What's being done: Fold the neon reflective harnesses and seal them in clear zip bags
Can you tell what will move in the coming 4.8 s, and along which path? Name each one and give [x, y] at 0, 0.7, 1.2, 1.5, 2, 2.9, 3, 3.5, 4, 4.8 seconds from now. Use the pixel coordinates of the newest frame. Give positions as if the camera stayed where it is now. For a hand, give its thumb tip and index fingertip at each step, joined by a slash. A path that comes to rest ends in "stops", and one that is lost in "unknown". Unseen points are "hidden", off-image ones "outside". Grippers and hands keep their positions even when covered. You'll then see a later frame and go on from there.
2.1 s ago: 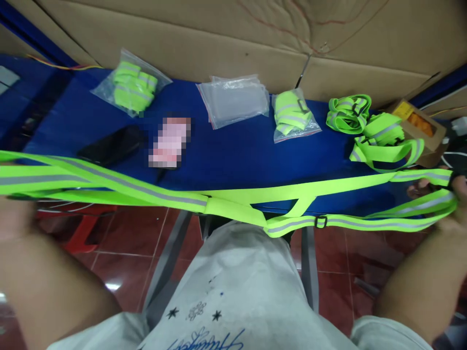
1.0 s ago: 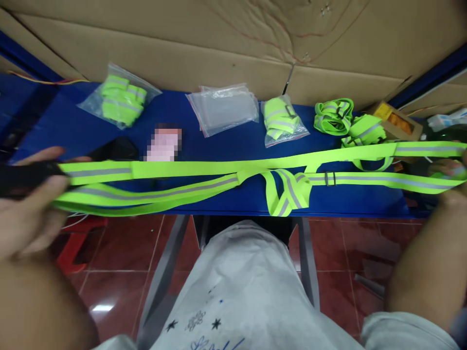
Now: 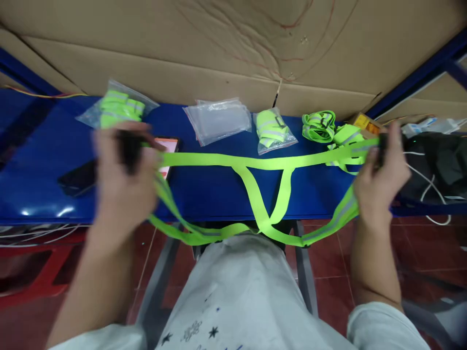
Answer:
neon reflective harness: [259, 194] [259, 203] [256, 204] [257, 204] [256, 184] [258, 175] [256, 176] [251, 184] [250, 183] [259, 189]
left hand: [156, 146]/[143, 123] [247, 173]/[243, 144] [243, 166]/[238, 135] [248, 167]/[242, 135] [247, 149]/[249, 100] [270, 157]/[268, 149] [265, 151]/[263, 144] [267, 158]/[263, 151] [267, 165]/[265, 152] [275, 186]/[282, 178]
right hand: [372, 152]/[393, 123] [282, 171]/[275, 141] [285, 160]/[286, 122] [278, 164]/[278, 130] [264, 163]/[257, 143] [270, 128]/[260, 136] [273, 124]/[263, 133] [260, 138]/[257, 132] [253, 131]/[265, 147] [257, 142]/[258, 146]

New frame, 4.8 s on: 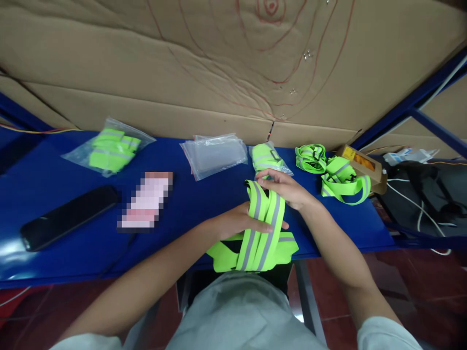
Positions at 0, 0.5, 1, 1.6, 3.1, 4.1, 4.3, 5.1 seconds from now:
neon reflective harness: [260, 231] [256, 232] [251, 236] [255, 223] [252, 230] [274, 187] [267, 191] [265, 196]
left hand: [277, 231]/[283, 217] [270, 218]/[273, 211] [273, 221]/[273, 217] [277, 221]/[281, 216] [269, 228]/[276, 218] [273, 200]/[265, 188] [269, 195]/[257, 171] [270, 221]/[271, 206]
right hand: [256, 180]/[256, 181] [247, 206]/[245, 189] [256, 180]/[258, 179] [262, 175]/[261, 180] [257, 189]/[250, 181] [275, 165]/[280, 148] [268, 171]/[274, 151] [262, 186]/[257, 179]

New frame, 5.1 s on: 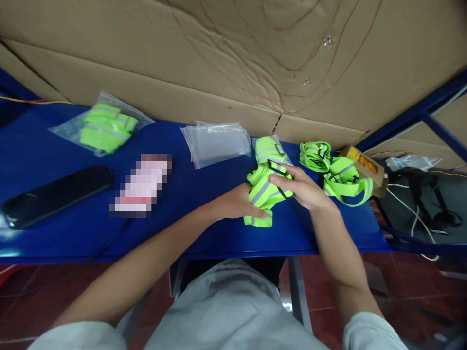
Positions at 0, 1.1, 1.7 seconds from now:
neon reflective harness: [267, 191] [260, 181] [261, 179]
right hand: [267, 180]/[260, 172] [251, 197]/[256, 159] [249, 206]/[253, 157]

